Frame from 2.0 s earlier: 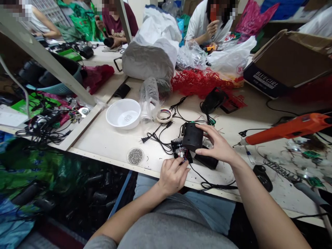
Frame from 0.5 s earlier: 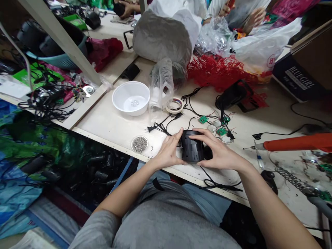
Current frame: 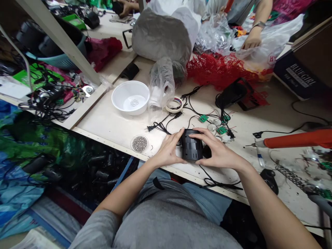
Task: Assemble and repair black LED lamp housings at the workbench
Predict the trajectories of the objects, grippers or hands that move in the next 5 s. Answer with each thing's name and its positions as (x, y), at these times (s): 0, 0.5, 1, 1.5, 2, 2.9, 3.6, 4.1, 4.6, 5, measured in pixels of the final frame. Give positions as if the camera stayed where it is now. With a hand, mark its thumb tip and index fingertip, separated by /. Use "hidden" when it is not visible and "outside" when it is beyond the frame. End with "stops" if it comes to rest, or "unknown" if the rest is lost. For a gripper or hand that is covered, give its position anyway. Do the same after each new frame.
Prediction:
black curved lamp cover: (192, 145) (193, 145) (194, 144) (194, 144) (193, 144) (193, 139) (188, 144) (192, 140) (194, 138) (196, 142)
black lamp body with cord: (184, 146) (185, 145) (185, 145) (185, 145) (185, 144) (188, 139) (188, 146) (192, 141) (195, 138) (197, 142)
left hand: (188, 164)/(184, 127) (187, 163)/(186, 128) (187, 161)/(186, 128) (187, 161)/(186, 127) (187, 160)/(188, 127) (198, 146)/(189, 121) (195, 147)/(173, 124) (195, 143)/(187, 132) (196, 144)/(187, 129) (196, 147)/(190, 134)
right hand: (195, 160)/(189, 136) (195, 160)/(189, 136) (195, 160)/(191, 135) (195, 159)/(191, 135) (195, 158)/(191, 135) (191, 159)/(189, 133) (193, 160)/(192, 169) (198, 157)/(196, 162) (191, 157)/(207, 138) (193, 156)/(205, 142)

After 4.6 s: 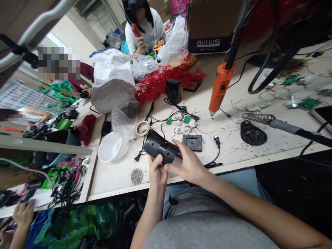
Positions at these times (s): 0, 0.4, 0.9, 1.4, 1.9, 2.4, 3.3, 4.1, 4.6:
black curved lamp cover: (160, 148) (164, 150) (168, 153) (167, 150) (171, 147) (178, 154) (177, 149) (176, 149) (177, 162)
black lamp body with cord: (161, 147) (165, 149) (166, 151) (166, 149) (172, 149) (177, 156) (178, 151) (177, 151) (178, 163)
left hand: (160, 153)/(154, 143) (164, 154)/(161, 145) (157, 156)/(150, 149) (157, 139)/(162, 141) (157, 139)/(168, 138) (169, 139)/(176, 143) (169, 157)/(165, 136) (175, 152)/(165, 139) (183, 166)/(182, 152)
right hand: (164, 165)/(172, 140) (166, 163)/(170, 144) (172, 164)/(175, 143) (168, 149)/(173, 150) (179, 136)/(174, 140) (181, 165)/(167, 157) (182, 156)/(181, 141) (184, 149)/(180, 140) (186, 167)/(178, 156)

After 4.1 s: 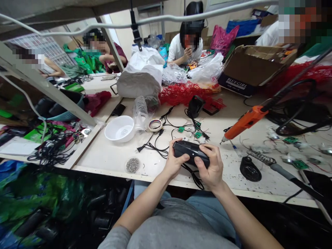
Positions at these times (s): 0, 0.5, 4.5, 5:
black curved lamp cover: (190, 153) (186, 165) (72, 141) (72, 141)
black lamp body with cord: (190, 155) (186, 166) (72, 143) (72, 143)
black lamp body with cord: (195, 107) (195, 107) (197, 107) (177, 134)
black curved lamp cover: (194, 107) (194, 107) (196, 109) (181, 129)
left hand: (192, 155)/(180, 141) (192, 169)/(190, 158) (205, 110)/(201, 97) (186, 140)/(163, 124)
right hand: (197, 156)/(199, 147) (195, 171)/(191, 160) unknown

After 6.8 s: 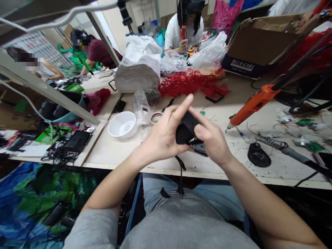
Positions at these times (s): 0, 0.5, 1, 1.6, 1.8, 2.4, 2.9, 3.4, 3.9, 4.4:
black lamp body with cord: (188, 129) (183, 123) (183, 156) (184, 153) (186, 153) (186, 149) (190, 151) (188, 150) (190, 151) (188, 154)
black curved lamp cover: (184, 131) (180, 120) (182, 157) (183, 154) (185, 152) (186, 148) (189, 151) (188, 149) (189, 151) (188, 153)
orange electric screwdriver: (253, 105) (253, 105) (253, 105) (253, 105) (253, 105) (231, 122) (227, 138) (206, 140) (210, 121) (190, 128)
left hand: (195, 146)/(191, 96) (189, 138)/(189, 102) (189, 169)/(174, 142) (186, 163)/(174, 142) (189, 162)/(177, 142) (184, 154)/(181, 142) (193, 157)/(187, 143) (189, 153)/(184, 145) (194, 156)/(185, 147) (192, 156)/(185, 146)
right hand: (195, 124)/(187, 106) (186, 132)/(180, 105) (190, 147)/(186, 148) (199, 137)/(199, 134) (234, 116)/(263, 103) (265, 129)/(217, 118) (245, 144)/(205, 130) (201, 143)/(191, 139) (218, 127)/(195, 122) (207, 142)/(183, 128)

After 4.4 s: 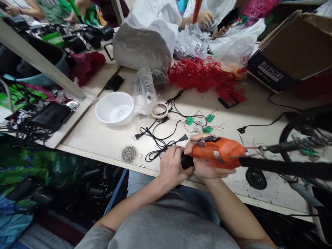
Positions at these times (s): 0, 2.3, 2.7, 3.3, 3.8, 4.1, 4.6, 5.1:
black lamp body with cord: (187, 161) (184, 161) (185, 160) (182, 156) stops
black curved lamp cover: (186, 160) (184, 158) (185, 157) (182, 154) (182, 153) (182, 153) (182, 154) (208, 134)
orange electric screwdriver: (218, 152) hidden (293, 140) stops
left hand: (190, 164)/(185, 151) (185, 170)/(174, 157) (183, 172)/(173, 152) (175, 169)/(172, 150) (178, 170)/(169, 148) (174, 169)/(168, 147) (174, 169)/(168, 148) (181, 169)/(169, 147)

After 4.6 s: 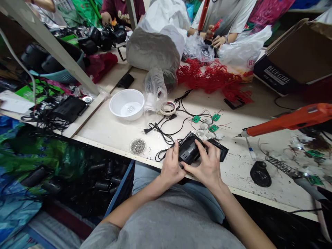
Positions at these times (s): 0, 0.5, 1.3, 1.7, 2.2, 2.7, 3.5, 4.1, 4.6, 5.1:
black curved lamp cover: (189, 149) (216, 129) (216, 121) stops
left hand: (181, 163)/(177, 141) (187, 163)/(177, 140) (195, 158)/(184, 136) (199, 160)/(188, 138) (199, 158)/(185, 135) (192, 157)/(185, 136) (193, 158)/(184, 139) (193, 159)/(184, 138) (192, 159)/(184, 138) (190, 161)/(187, 141)
right hand: (184, 158)/(195, 139) (209, 139)/(227, 121) (209, 154)/(205, 155) (204, 150)/(201, 150) (200, 148)/(199, 149) (196, 147)/(197, 149) (198, 148)/(195, 150) (198, 148)/(196, 151) (198, 148)/(197, 152) (197, 149)/(196, 154)

